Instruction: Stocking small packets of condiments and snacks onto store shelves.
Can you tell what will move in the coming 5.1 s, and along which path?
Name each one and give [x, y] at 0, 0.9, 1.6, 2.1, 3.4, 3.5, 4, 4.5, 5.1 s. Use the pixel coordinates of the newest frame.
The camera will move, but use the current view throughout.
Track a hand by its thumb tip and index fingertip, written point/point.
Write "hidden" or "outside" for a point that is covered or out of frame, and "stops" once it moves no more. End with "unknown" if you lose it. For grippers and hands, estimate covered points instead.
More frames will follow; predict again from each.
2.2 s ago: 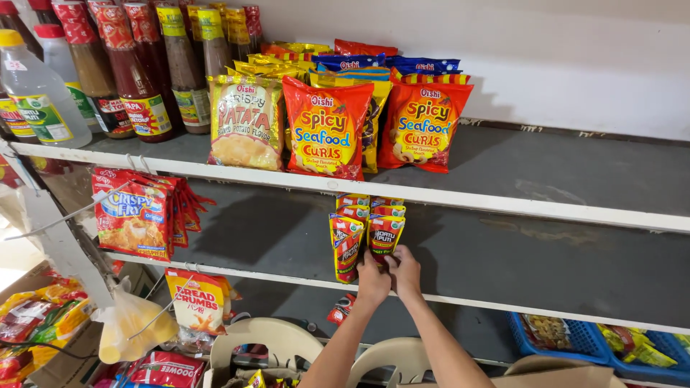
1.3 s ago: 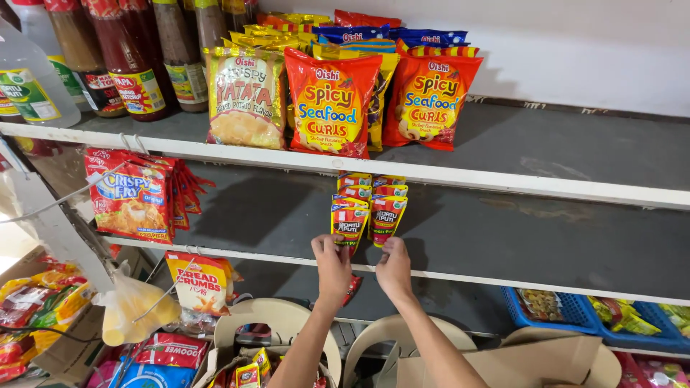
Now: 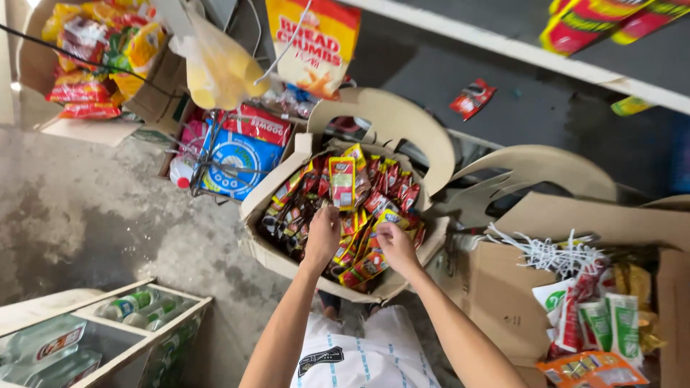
red and yellow Datu Puti soy sauce pouch: hidden [353, 221] [354, 229] [397, 227] [667, 178] outside outside outside outside
left hand: [338, 221]/[336, 211] [342, 237]/[339, 217] [349, 227]/[355, 226] [391, 211]/[406, 213] [593, 156]/[584, 126] [598, 144]/[589, 114] [650, 99]/outside [644, 75]/[664, 7] [624, 99]/[640, 34]
right hand: [378, 234]/[378, 226] [352, 238]/[359, 230] [366, 248]/[367, 241] [396, 252]/[393, 247] [572, 172]/[577, 152] [605, 147]/[610, 130] outside/[689, 43] [680, 31]/[670, 18] [655, 36]/outside

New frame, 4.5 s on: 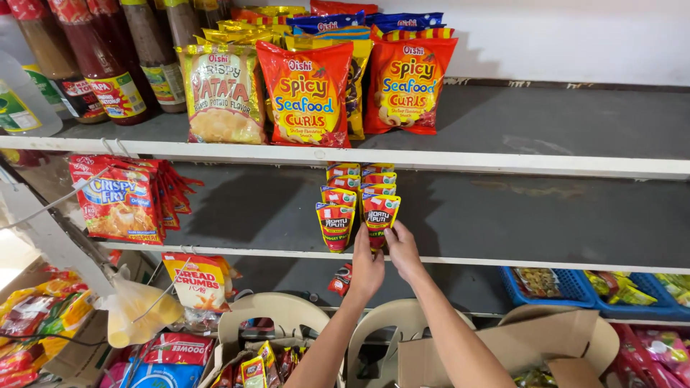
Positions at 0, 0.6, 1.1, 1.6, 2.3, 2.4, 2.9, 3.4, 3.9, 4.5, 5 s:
red and yellow Datu Puti soy sauce pouch: [253, 374] [253, 374] [253, 374] [253, 374] [253, 374] [253, 374] [253, 374] [252, 387] outside [276, 380] [322, 363]
left hand: [378, 250]/[363, 222] [379, 264]/[362, 234] [383, 266]/[369, 236] [375, 291]/[368, 258] outside outside outside outside outside outside outside/[316, 366]
right hand: [384, 227]/[378, 223] [377, 231]/[386, 219] [376, 236]/[386, 229] [384, 244]/[399, 232] [347, 367]/[353, 359] outside/[344, 383] outside outside outside [281, 384]/[290, 379] [334, 346]/[331, 343]

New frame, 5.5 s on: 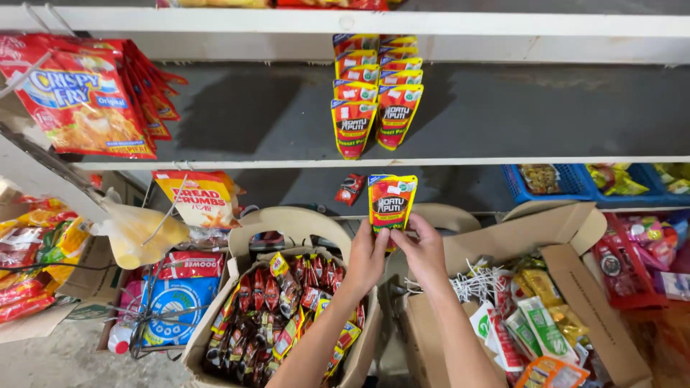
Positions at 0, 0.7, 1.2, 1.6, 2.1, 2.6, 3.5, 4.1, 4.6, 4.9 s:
red and yellow Datu Puti soy sauce pouch: [390, 205] [403, 128] [399, 123] [399, 123] [395, 125] [386, 124] stops
white wire display hook: hidden hidden hidden hidden hidden hidden hidden [447, 299] [473, 295] [436, 297]
left hand: [386, 228]/[381, 214] [393, 153]/[384, 131] [379, 153]/[373, 124] [386, 147]/[370, 129] [387, 168]/[371, 143] [320, 283]/[308, 266] [405, 319]/[405, 314] [438, 299]/[449, 285] [449, 305]/[454, 294] [422, 298]/[428, 292]
right hand: [393, 229]/[394, 213] [395, 157]/[407, 134] [389, 147]/[405, 125] [396, 144]/[404, 129] [402, 151]/[406, 145] [399, 165]/[411, 150] [449, 315]/[443, 323] [440, 305]/[447, 295] [472, 320]/[474, 319] [436, 327]/[436, 323]

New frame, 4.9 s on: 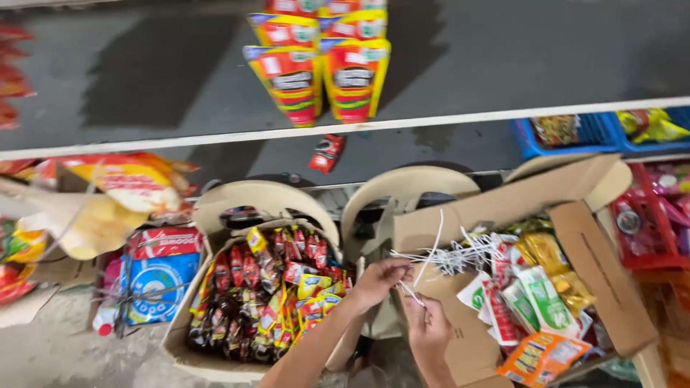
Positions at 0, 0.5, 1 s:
white wire display hook: [418, 269] [283, 266] [146, 296]
left hand: [403, 271]/[411, 263] [273, 288]/[289, 290] [132, 301]/[151, 314]
right hand: [416, 303]/[416, 298] [291, 287]/[292, 281] [170, 314]/[167, 296]

